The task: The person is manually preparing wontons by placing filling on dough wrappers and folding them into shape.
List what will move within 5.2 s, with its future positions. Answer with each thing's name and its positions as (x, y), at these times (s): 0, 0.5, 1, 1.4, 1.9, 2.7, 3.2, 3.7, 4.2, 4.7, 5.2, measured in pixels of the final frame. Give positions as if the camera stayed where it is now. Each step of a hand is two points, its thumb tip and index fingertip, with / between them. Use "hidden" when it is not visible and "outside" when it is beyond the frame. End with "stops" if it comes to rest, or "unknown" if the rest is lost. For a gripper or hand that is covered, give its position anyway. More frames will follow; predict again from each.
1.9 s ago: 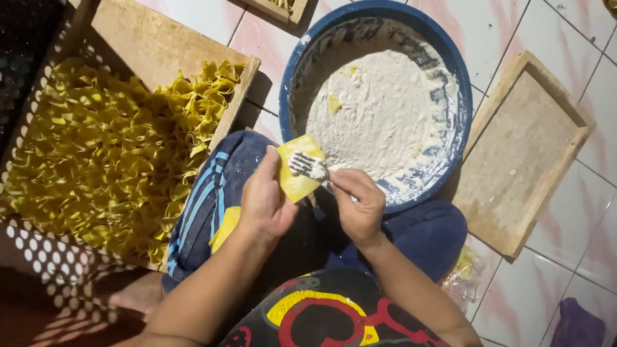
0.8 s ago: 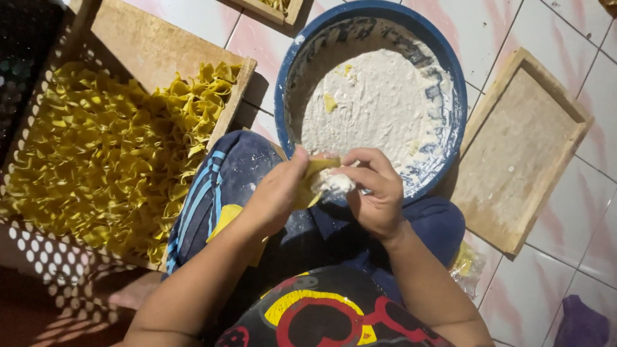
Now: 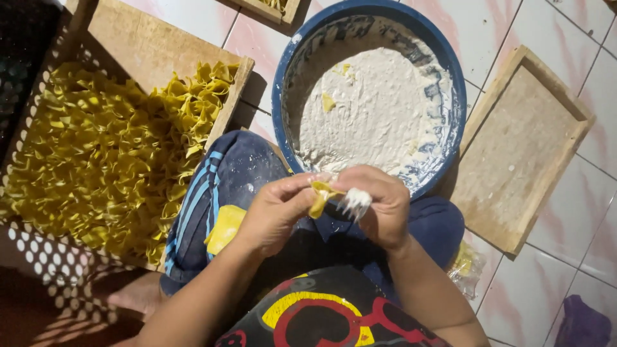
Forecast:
metal fork: (358, 200) (333, 200) (348, 168) (328, 181) (325, 165) (335, 151) (335, 156) (335, 160) (337, 164) (328, 168) (321, 178)
yellow wonton wrapper: (323, 195) (316, 190) (331, 187) (322, 187) (172, 60) hidden hidden hidden hidden hidden hidden
yellow wonton wrapper: hidden hidden (233, 231) (233, 231) (233, 231) (233, 231) (244, 234) (246, 234) (209, 205) (266, 167) (282, 163)
left hand: (315, 192)/(321, 179) (318, 194)/(322, 179) (329, 190)/(326, 177) (325, 196)/(327, 186) (171, 58)/(166, 56) (197, 168)/(194, 171) (253, 270)/(255, 259) (248, 266)/(251, 255) (165, 197)/(193, 189) (244, 164)/(253, 160) (248, 156)/(267, 147)
right hand: (339, 200)/(333, 187) (327, 190)/(325, 184) (325, 201)/(335, 184) (320, 185)/(324, 180) (333, 169)/(328, 163) (352, 164)/(345, 154) (357, 163)/(347, 156) (357, 172)/(349, 175) (351, 172)/(345, 167) (340, 181)/(336, 174) (345, 194)/(343, 188)

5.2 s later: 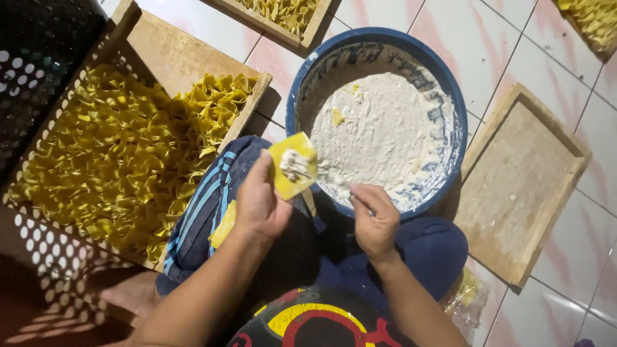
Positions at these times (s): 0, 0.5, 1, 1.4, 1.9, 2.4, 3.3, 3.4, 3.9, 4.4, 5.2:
metal fork: (330, 178) (340, 185) (350, 198) (371, 172) (347, 187) (333, 165) (336, 153) (339, 155) (346, 168) (341, 178) (347, 172)
yellow wonton wrapper: (294, 165) (327, 188) (328, 192) (333, 190) (329, 186) (275, 149) hidden hidden hidden hidden hidden
yellow wonton wrapper: hidden hidden hidden hidden (238, 227) (238, 227) (238, 227) (238, 227) (253, 228) (259, 175) (312, 180)
left hand: (264, 151)/(282, 147) (324, 162)/(340, 177) (329, 189)/(335, 177) (325, 185)/(329, 177) (326, 192)/(329, 176) (267, 155)/(267, 136) (176, 95)/(169, 88) (197, 142)/(185, 155) (250, 245)/(253, 230) (242, 164)/(243, 167) (287, 150)/(307, 154)
right hand: (352, 196)/(350, 188) (333, 190)/(334, 175) (339, 192)/(338, 195) (359, 184)/(355, 174) (326, 191)/(333, 185) (331, 178)/(339, 163) (349, 165)/(345, 154) (354, 168)/(350, 160) (363, 178)/(355, 172) (353, 188)/(348, 182) (331, 190)/(345, 168)

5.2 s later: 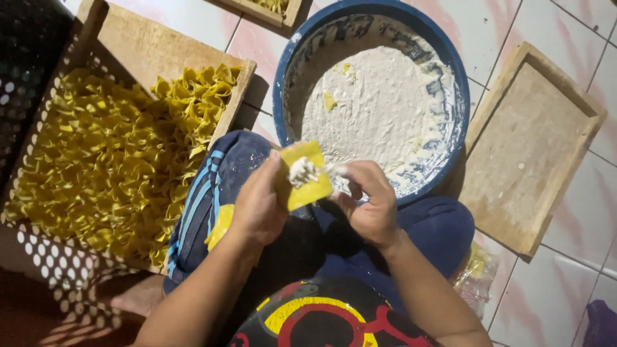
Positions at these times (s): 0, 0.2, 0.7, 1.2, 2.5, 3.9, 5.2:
metal fork: (337, 171) (324, 187) (338, 179) (318, 198) (336, 150) (342, 166) (267, 172)
yellow wonton wrapper: (305, 174) (308, 190) (311, 182) (319, 178) (226, 96) hidden hidden
yellow wonton wrapper: hidden hidden hidden hidden (234, 229) (241, 223) (244, 210)
left hand: (273, 150)/(295, 151) (297, 158)/(315, 179) (309, 181)/(319, 173) (326, 191)/(327, 174) (222, 100)/(214, 90) (242, 255)/(243, 249) (219, 198)/(219, 182)
right hand: (322, 190)/(335, 166) (321, 183)/(322, 180) (335, 174)/(331, 180) (340, 188)/(323, 186) (349, 169)/(343, 161) (353, 173)/(346, 174) (262, 210)/(268, 185)

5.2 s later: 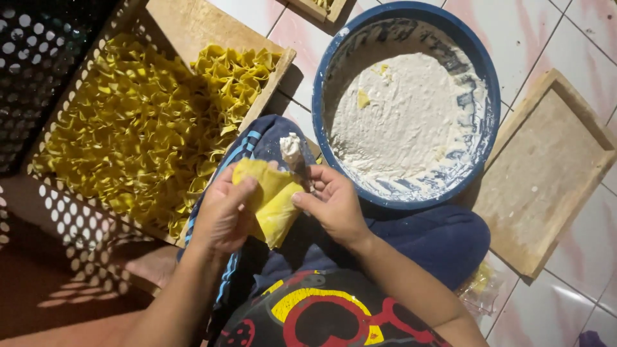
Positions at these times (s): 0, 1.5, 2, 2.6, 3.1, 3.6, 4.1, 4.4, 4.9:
metal fork: (298, 162) (303, 177) (320, 173) (361, 182) (364, 180) (375, 193) (357, 196) (390, 165) (377, 173)
yellow wonton wrapper: (268, 198) (287, 174) (305, 167) (324, 165) (332, 176) (341, 182) (338, 180) (344, 177) (349, 177)
left hand: (247, 182)/(246, 167) (251, 166)/(271, 167) (282, 148)/(294, 155) (300, 140)/(322, 147) (327, 154)/(345, 164) (341, 175)/(344, 165) (339, 180)/(341, 169) (342, 170)/(345, 161) (349, 182)/(349, 169)
right hand: (289, 198)/(296, 174) (318, 182)/(314, 173) (344, 180)/(332, 187) (356, 175)/(354, 176) (362, 181)/(352, 154) (354, 179)/(355, 173) (346, 181)/(345, 174) (361, 179)/(363, 169) (347, 183)/(356, 172)

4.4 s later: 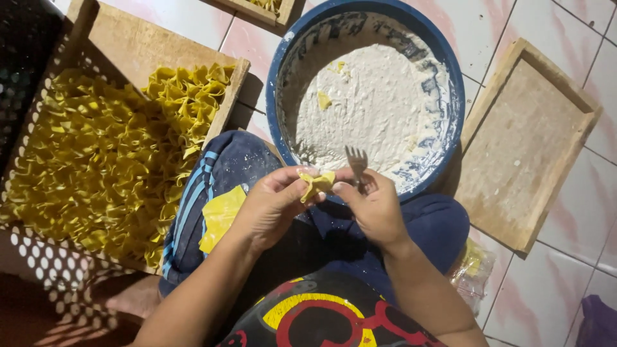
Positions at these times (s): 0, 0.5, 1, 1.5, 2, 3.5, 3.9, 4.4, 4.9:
metal fork: (359, 168) (343, 179) (308, 159) (326, 173) (326, 169) (334, 163) (336, 139) (320, 118) (326, 130)
yellow wonton wrapper: (316, 184) (318, 185) (281, 175) (156, 61) (143, 77) hidden hidden hidden hidden
yellow wonton wrapper: (223, 216) (223, 216) (223, 216) (223, 216) (223, 216) (228, 207) (283, 131) (306, 117) (314, 116)
left hand: (309, 180)/(313, 170) (316, 192)/(314, 179) (276, 178)/(282, 149) (168, 62)/(163, 57) (137, 79)/(145, 82) (204, 195)/(217, 190) (273, 120)/(271, 122) (282, 95)/(295, 101) (289, 95)/(308, 99)
right hand: (331, 185)/(333, 175) (314, 193)/(322, 181) (303, 187)/(310, 171) (333, 174)/(329, 169) (335, 172)/(332, 167) (343, 170)/(339, 170) (347, 150)/(343, 145) (332, 132)/(332, 123) (327, 130)/(328, 128)

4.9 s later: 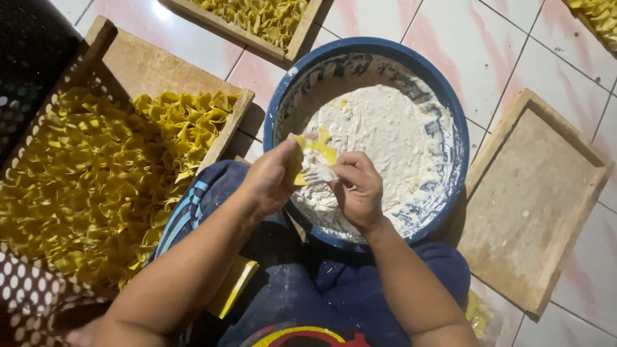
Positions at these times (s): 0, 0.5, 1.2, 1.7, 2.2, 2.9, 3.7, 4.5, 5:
metal fork: (324, 173) (325, 172) (345, 174) (346, 164) (361, 156) (352, 161) (366, 148) (356, 149) (348, 142)
yellow wonton wrapper: (313, 158) (310, 183) (324, 169) (322, 168) (328, 171) (336, 171) (303, 153) (296, 143) (153, 93)
left hand: (290, 137)/(309, 141) (313, 150)/(320, 153) (323, 166)/(325, 158) (324, 168)/(325, 158) (329, 174)/(325, 160) (332, 179)/(340, 159) (308, 155)/(304, 148) (296, 147)/(297, 132) (145, 90)/(135, 88)
right hand: (325, 174)/(325, 171) (323, 174)/(324, 168) (332, 171)/(332, 177) (339, 169)/(339, 166) (345, 164)/(338, 160) (333, 175)/(337, 166) (350, 158)/(347, 157) (344, 161)/(341, 167) (336, 157)/(333, 163)

